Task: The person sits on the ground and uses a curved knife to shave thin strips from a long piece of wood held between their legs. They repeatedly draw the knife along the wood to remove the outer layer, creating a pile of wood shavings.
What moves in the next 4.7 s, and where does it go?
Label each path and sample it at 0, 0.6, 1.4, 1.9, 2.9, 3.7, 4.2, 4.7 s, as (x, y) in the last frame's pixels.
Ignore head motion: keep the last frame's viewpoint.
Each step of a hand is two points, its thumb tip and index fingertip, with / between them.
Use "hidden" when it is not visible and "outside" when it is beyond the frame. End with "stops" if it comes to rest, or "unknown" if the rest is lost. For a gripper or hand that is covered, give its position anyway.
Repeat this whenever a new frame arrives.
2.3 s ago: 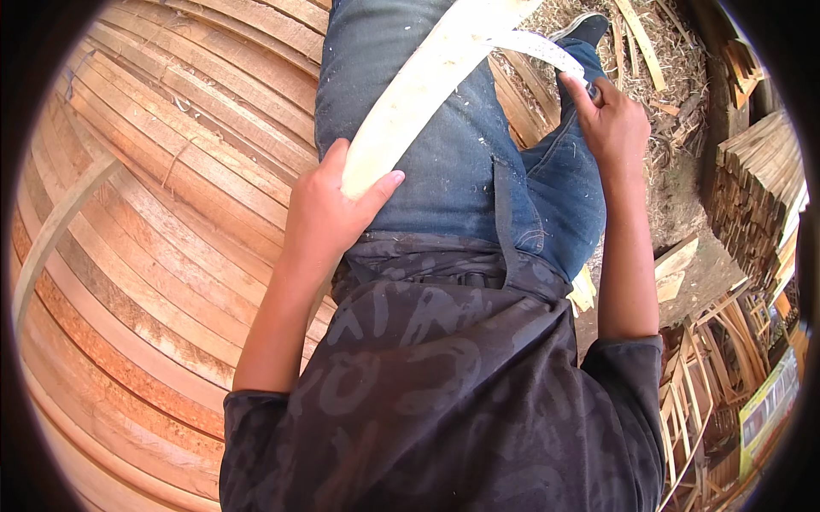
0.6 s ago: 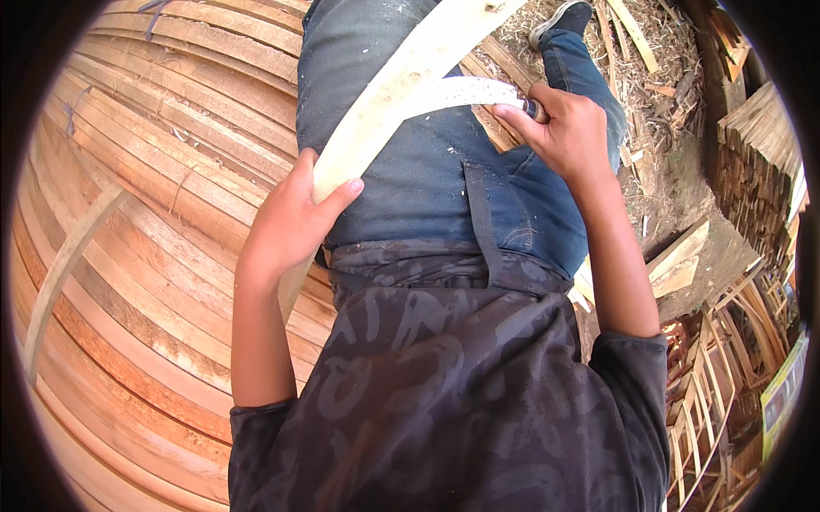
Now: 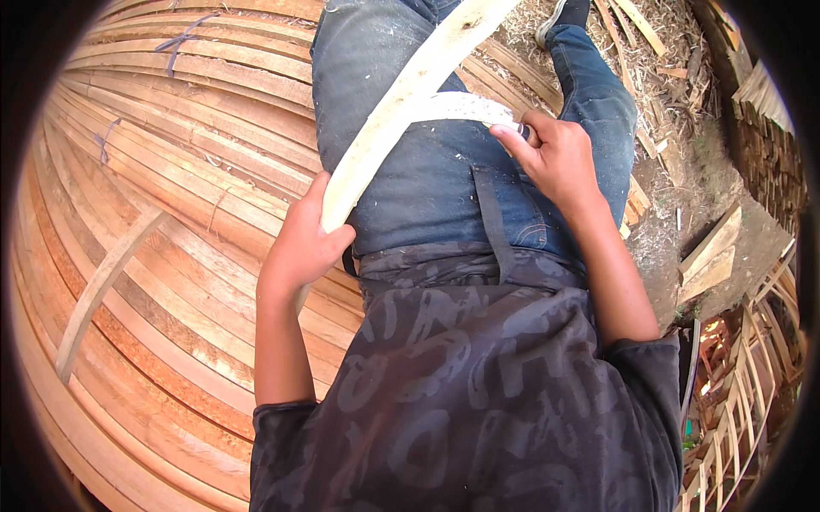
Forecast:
long pale wooden slat: (400, 105) (403, 114) (401, 115) (407, 119) (402, 110) (407, 107) (408, 114) (413, 115)
curved knife: (474, 109) (638, 48) (473, 51) (532, 13) (411, 133) (408, 128) (442, 79) (514, 3)
left hand: (342, 225)/(339, 192) (347, 247)/(351, 212) (353, 241)/(361, 208) (362, 251)/(369, 220) (386, 216)/(390, 224) (403, 208)/(397, 221) (408, 208)/(398, 224) (414, 217)/(407, 226)
right hand: (491, 131)/(528, 144) (634, 74)/(648, 115) (484, 75)/(536, 93) (540, 36)/(579, 73) (427, 147)/(481, 143) (432, 145)/(487, 142) (464, 99)/(517, 102) (516, 22)/(545, 59)

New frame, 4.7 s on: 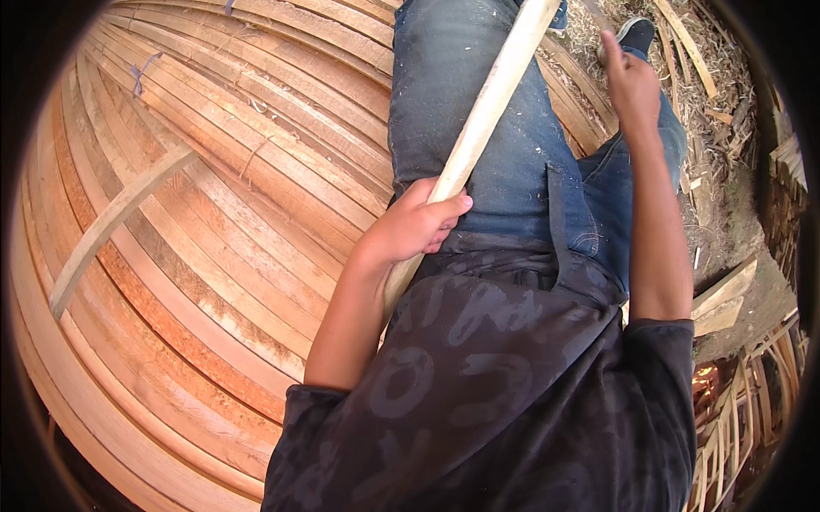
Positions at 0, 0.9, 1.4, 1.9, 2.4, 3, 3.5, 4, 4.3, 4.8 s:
long pale wooden slat: (493, 99) (507, 103) (504, 87) (523, 82) (522, 100) (524, 105) (523, 107) (505, 94) (499, 102) (494, 84)
curved knife: (598, 18) (677, 40) (530, 91) (527, 102) (719, 82) (640, 42) (561, 145) (517, 147) (579, 69) (537, 113)
left hand: (475, 199)/(464, 207) (473, 198)/(456, 204) (476, 197)/(462, 203) (476, 200)/(458, 205) (468, 209)/(450, 201) (469, 216)/(447, 207) (473, 210)/(446, 197) (469, 200)/(425, 189) (465, 200)/(433, 190) (472, 186)/(440, 171)
right hand: (598, 37)/(615, 78) (681, 69)/(692, 108) (549, 106)/(598, 114) (543, 123)/(592, 128) (718, 107)/(719, 146) (647, 75)/(666, 113) (570, 160)/(604, 169) (535, 164)/(583, 170) (596, 92)/(635, 117) (555, 126)/(605, 127)

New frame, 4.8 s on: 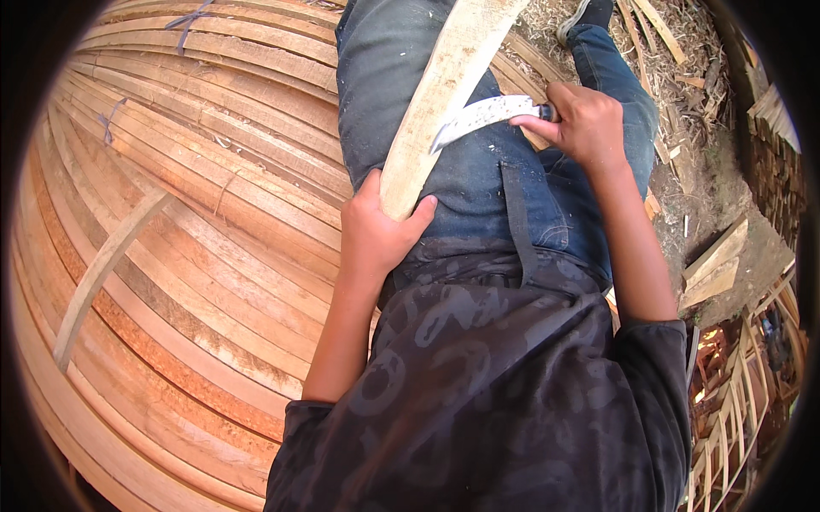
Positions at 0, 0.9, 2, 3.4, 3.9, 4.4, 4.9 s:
long pale wooden slat: (445, 87) (448, 86) (456, 82) (453, 85) (417, 74) (429, 65) (423, 74)
curved knife: (493, 110) (532, 43) (530, 21) (652, 23) (516, 61) (501, 27) (488, 1)
left hand: (434, 195)/(401, 183) (429, 196)/(407, 174) (438, 182)/(410, 175) (421, 181)/(401, 192) (379, 167)/(356, 199) (390, 172)/(366, 197) (388, 168)/(364, 194)
right hand: (513, 120)/(566, 114) (549, 72)/(587, 91) (548, 52)/(584, 74) (655, 45)/(666, 87) (531, 90)/(557, 124) (632, 15)/(641, 52) (509, 17)/(554, 45)

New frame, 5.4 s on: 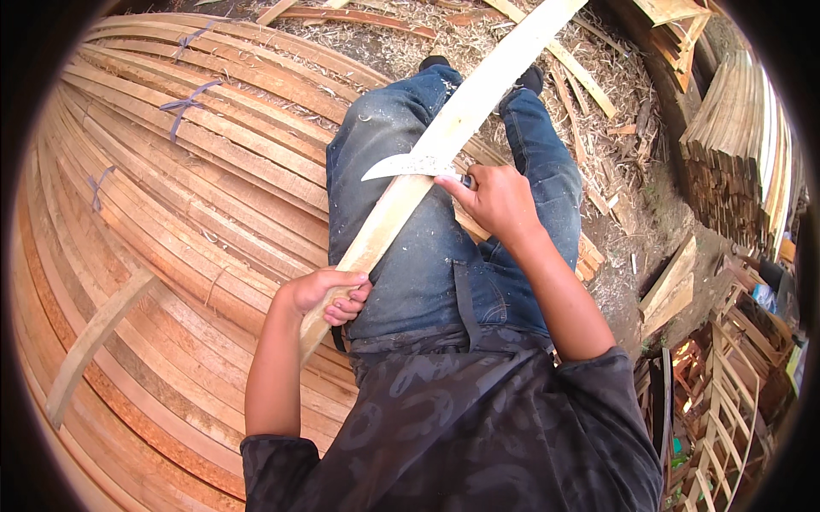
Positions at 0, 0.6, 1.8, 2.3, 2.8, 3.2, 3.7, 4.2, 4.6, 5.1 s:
long pale wooden slat: (433, 147) (443, 126) (494, 154) (472, 176) (474, 171) (476, 166) (460, 152) (464, 152) (471, 161) (473, 178)
curved knife: (420, 165) (588, 159) (623, 173) (554, 158) (511, 188) (586, 122) (511, 160) (488, 159) (535, 148) (598, 125)
left hand: (368, 273)/(349, 296) (368, 273)/(349, 289) (365, 298)/(343, 293) (363, 298)/(337, 298) (365, 295)/(343, 293) (373, 292)/(347, 298) (368, 288)/(352, 291) (371, 285)/(354, 289) (379, 284)/(352, 293) (378, 284)/(346, 293)
right hand: (441, 182)/(482, 191) (592, 183)/(596, 214) (622, 189)/(622, 225) (560, 174)/(586, 200) (523, 205)/(555, 220) (587, 137)/(611, 170) (524, 175)/(565, 190) (504, 178)/(545, 190) (546, 172)/(579, 193) (601, 139)/(622, 173)

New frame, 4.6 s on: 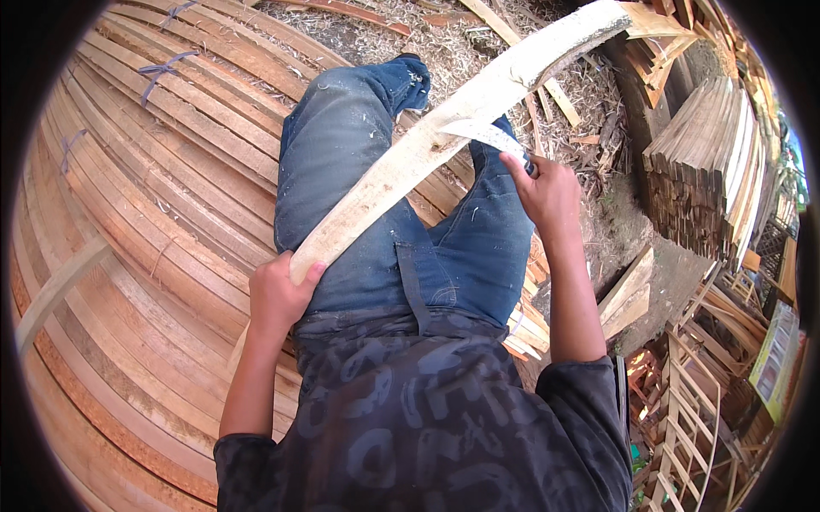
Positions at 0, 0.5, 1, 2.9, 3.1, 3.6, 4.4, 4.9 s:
long pale wooden slat: (425, 145) (426, 160) (426, 139) (452, 140) (450, 135) (448, 137) (452, 140) (455, 130)
curved knife: (491, 134) (558, 120) (551, 104) (561, 127) (557, 116) (568, 119) (604, 111) (611, 106)
right hand: (500, 157)/(533, 182) (559, 132)/(580, 168) (537, 116)/(550, 155) (543, 148)/(550, 176) (539, 147)/(548, 176) (548, 150)/(562, 173) (579, 130)/(586, 159) (588, 129)/(596, 154)

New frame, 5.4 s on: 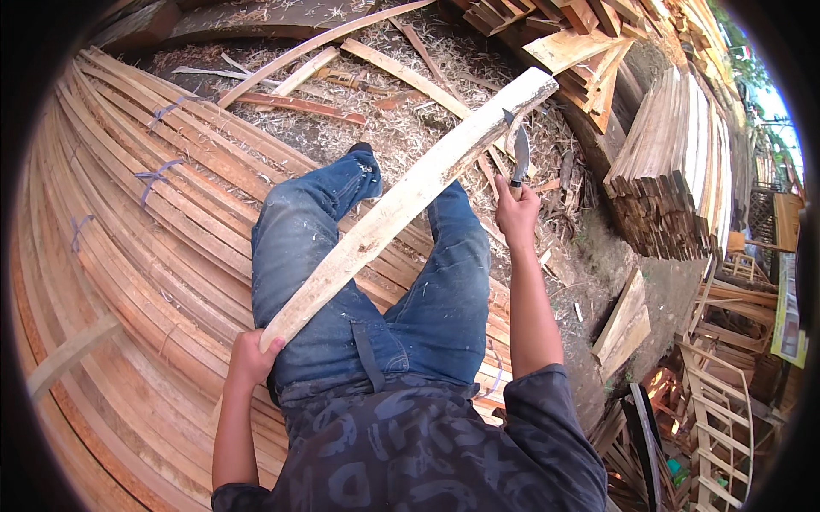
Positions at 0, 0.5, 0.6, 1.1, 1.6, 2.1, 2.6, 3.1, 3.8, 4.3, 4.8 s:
long pale wooden slat: (397, 209) (394, 205) (393, 203) (391, 198) (391, 200) (397, 199) (390, 216) (385, 238) (381, 241) (375, 216) (386, 229)
curved knife: (521, 151) (528, 145) (524, 141) (526, 131) (528, 127) (551, 139) (491, 228) (410, 256) (440, 250) (456, 205) (428, 209)
left hand: (285, 338)/(272, 346) (282, 341)/(270, 348) (281, 340)/(269, 349) (278, 341)/(267, 350) (278, 339)/(268, 349) (282, 340)/(269, 348) (288, 343)/(269, 345) (275, 325)/(256, 346) (250, 353)/(253, 351) (252, 345)/(252, 345) (252, 342)/(249, 343)
right hand: (495, 177)/(503, 199) (514, 174)/(527, 193) (511, 169)/(522, 189) (499, 169)/(518, 189) (510, 152)/(519, 171) (530, 166)/(539, 187) (471, 251)/(456, 261) (410, 287)/(424, 277) (445, 275)/(455, 271) (469, 224)/(484, 245) (442, 222)/(461, 243)

